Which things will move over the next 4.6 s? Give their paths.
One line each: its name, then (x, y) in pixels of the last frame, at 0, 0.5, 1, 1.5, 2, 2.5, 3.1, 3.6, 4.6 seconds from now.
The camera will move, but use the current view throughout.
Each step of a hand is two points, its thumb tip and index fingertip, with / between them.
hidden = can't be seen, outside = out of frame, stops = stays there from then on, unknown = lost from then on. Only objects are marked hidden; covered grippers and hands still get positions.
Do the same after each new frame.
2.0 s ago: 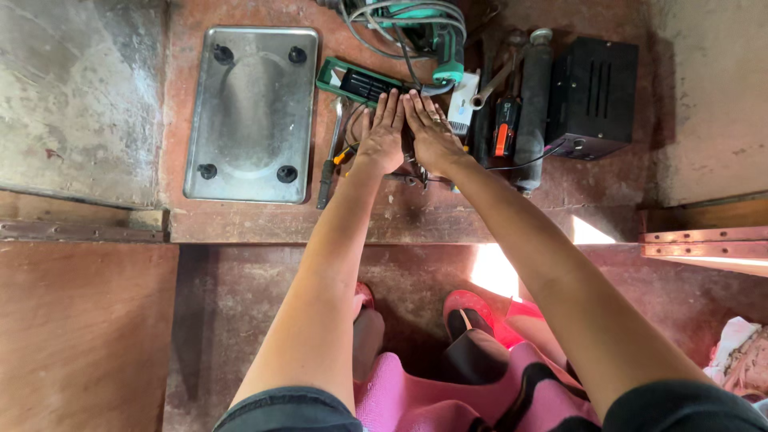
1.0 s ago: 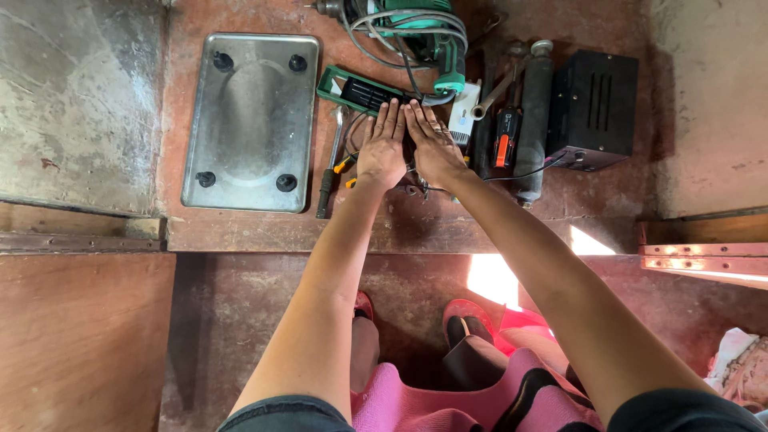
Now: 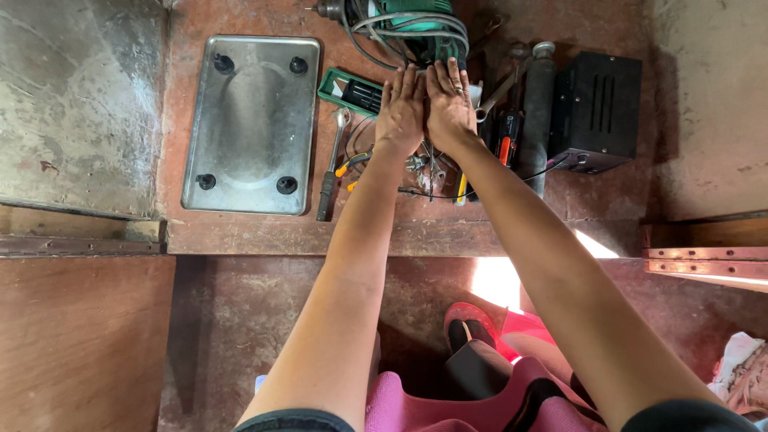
green screwdriver set case: (353, 91) (353, 91) (377, 100) (372, 101) (376, 112) (367, 102) (400, 89) (421, 76) (412, 95)
thin black power cord: (438, 197) (438, 197) (438, 197) (438, 197) (432, 215) stops
left hand: (414, 111)/(420, 70) (382, 100)/(402, 83) (369, 74)/(367, 77) (367, 121)/(356, 80) (372, 117)/(383, 88) (373, 125)/(372, 81) (401, 80)/(392, 52) (425, 66)/(410, 34) (409, 89)/(404, 72)
right hand: (433, 105)/(434, 66) (482, 85)/(472, 72) (472, 81)/(466, 69) (487, 76)/(488, 64) (439, 139)/(431, 132) (481, 103)/(473, 101) (454, 86)/(452, 80) (430, 90)/(434, 72) (426, 100)/(425, 98)

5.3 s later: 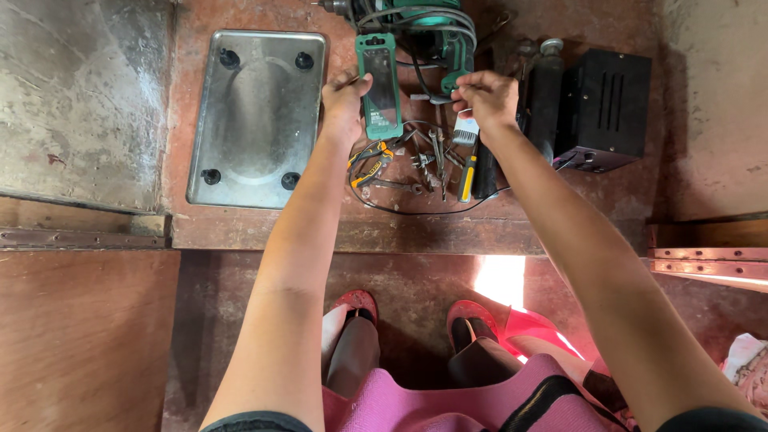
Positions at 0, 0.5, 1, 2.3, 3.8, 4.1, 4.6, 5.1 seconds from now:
green screwdriver set case: (379, 86) (395, 84) (365, 102) (374, 63) stops
ratchet wrench with black grip: hidden hidden hidden hidden (409, 114) (409, 122) (408, 124) (348, 107)
left hand: (370, 76)/(367, 65) (390, 102)/(379, 76) (348, 100)/(337, 98) (358, 119)/(338, 100) (380, 67)/(386, 51) (388, 71)/(398, 54) (397, 99)/(405, 96) (351, 107)/(355, 103)
right hand: (459, 86)/(456, 81) (410, 123)/(406, 108) (432, 125)/(429, 118) (439, 119)/(436, 115) (408, 134)/(407, 111) (402, 147)/(406, 124) (409, 133)/(409, 124) (412, 147)/(406, 138)

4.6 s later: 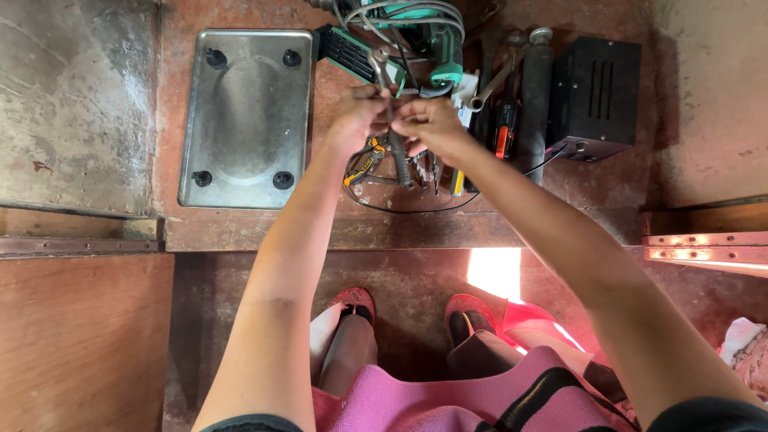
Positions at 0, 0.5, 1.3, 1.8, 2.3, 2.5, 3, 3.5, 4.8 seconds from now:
ratchet wrench with black grip: (391, 118) (332, 101) (358, 157) stops
orange and black pliers: (372, 148) (372, 148) (398, 86) (408, 67) (463, 66) (447, 74) (413, 69) (413, 76) (350, 76)
thin black power cord: (424, 211) (424, 211) (422, 181) (421, 153) (403, 143) (438, 157) stops
left hand: (385, 94)/(394, 90) (339, 103)/(343, 98) (336, 72)/(345, 98) (372, 55)/(373, 52) (362, 65)/(351, 58) (408, 62)/(404, 68) (410, 74)/(408, 56) (408, 62)/(408, 69) (373, 73)/(348, 74)
right hand: (398, 128)/(397, 118) (402, 141)/(396, 133) (415, 100)/(416, 79) (422, 69)/(425, 64) (473, 25)/(482, 41) (449, 34)/(453, 47) (430, 90)/(423, 76) (420, 91)/(424, 78) (470, 75)/(468, 68)

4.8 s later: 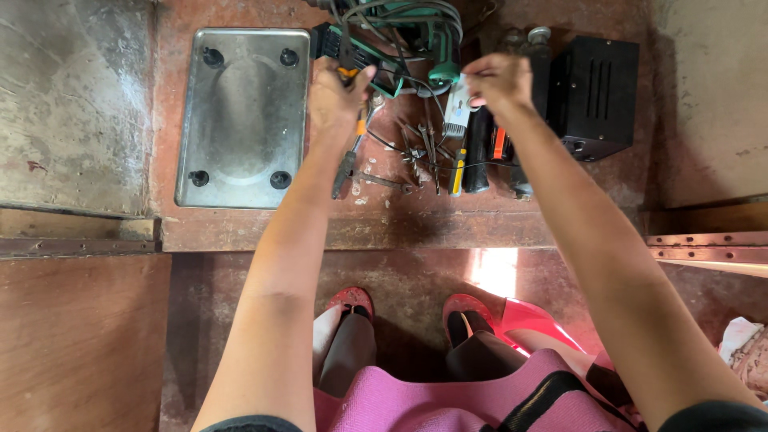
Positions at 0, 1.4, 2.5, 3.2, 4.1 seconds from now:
orange and black pliers: (349, 77) hidden (351, 136) (346, 149) (346, 149)
left hand: (372, 74)/(347, 75) (393, 78)/(384, 41) (340, 99)/(338, 86) (371, 99)/(373, 75) (414, 116)/(427, 112)
right hand: (469, 76)/(468, 69) (470, 83)/(487, 88) (471, 79)/(458, 62) (439, 99)/(430, 100) (503, 111)/(478, 96)

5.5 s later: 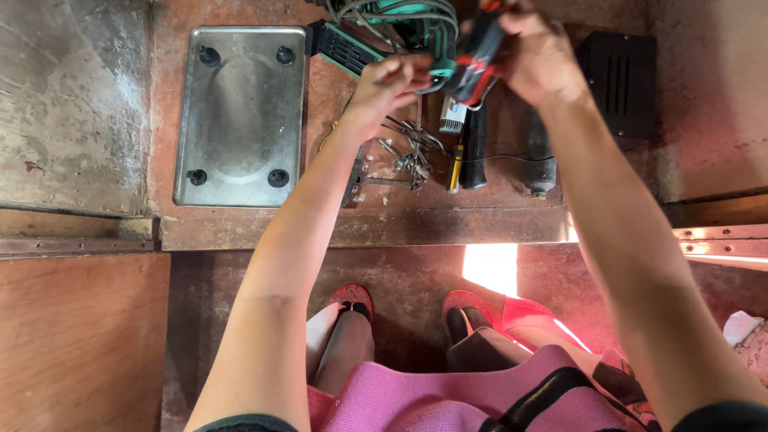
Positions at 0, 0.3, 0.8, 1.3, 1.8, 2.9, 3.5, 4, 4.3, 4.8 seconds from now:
black and orange multi-bit screwdriver: (478, 58) (409, 96) (383, 83) (373, 86) (378, 91) (396, 90) (399, 84) (397, 89) (401, 100) (405, 104)
white plastic device: (454, 113) (454, 113) (454, 113) (452, 102) (455, 104) (409, 91) (422, 90) (450, 71) (441, 68) (483, 24)
left hand: (414, 70)/(428, 56) (410, 48)/(443, 79) (383, 82)/(377, 37) (366, 65)/(376, 49) (367, 73)/(378, 52) (388, 61)/(399, 46) (391, 60)/(407, 50) (387, 60)/(408, 68) (388, 67)/(410, 75) (398, 74)/(413, 80)
right hand: (513, 23)/(499, 9) (436, 55)/(429, 65) (472, 120)/(469, 83) (477, 125)/(442, 110) (462, 108)/(443, 101) (406, 112)/(406, 80) (414, 99)/(424, 72) (429, 86)/(451, 57) (413, 81)/(439, 44) (456, 31)/(482, 11)

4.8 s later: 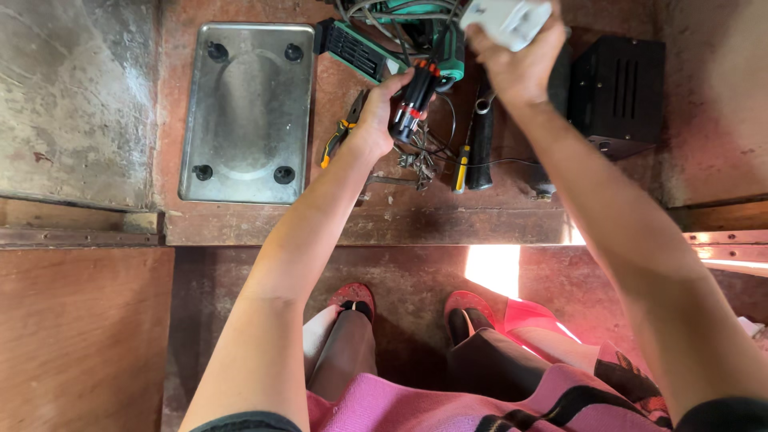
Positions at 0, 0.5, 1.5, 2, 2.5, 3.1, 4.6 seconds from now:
black and orange multi-bit screwdriver: (415, 100) (414, 79) (420, 81) (419, 84) (405, 93) (417, 104) (399, 94)
white plastic device: (505, 18) (449, 104) (468, 117) (460, 125) stops
left hand: (408, 69)/(423, 76) (397, 59)/(419, 52) (402, 66)/(414, 47) (401, 65)/(417, 55) (415, 97)/(414, 63) (414, 102)/(424, 68) (408, 107)/(393, 57)
right hand: (469, 27)/(497, 7) (430, 122)/(439, 87) (452, 97)/(479, 71) (432, 103)/(438, 100) (462, 69)/(461, 70) (470, 20)/(467, 27) (440, 69)/(441, 68)

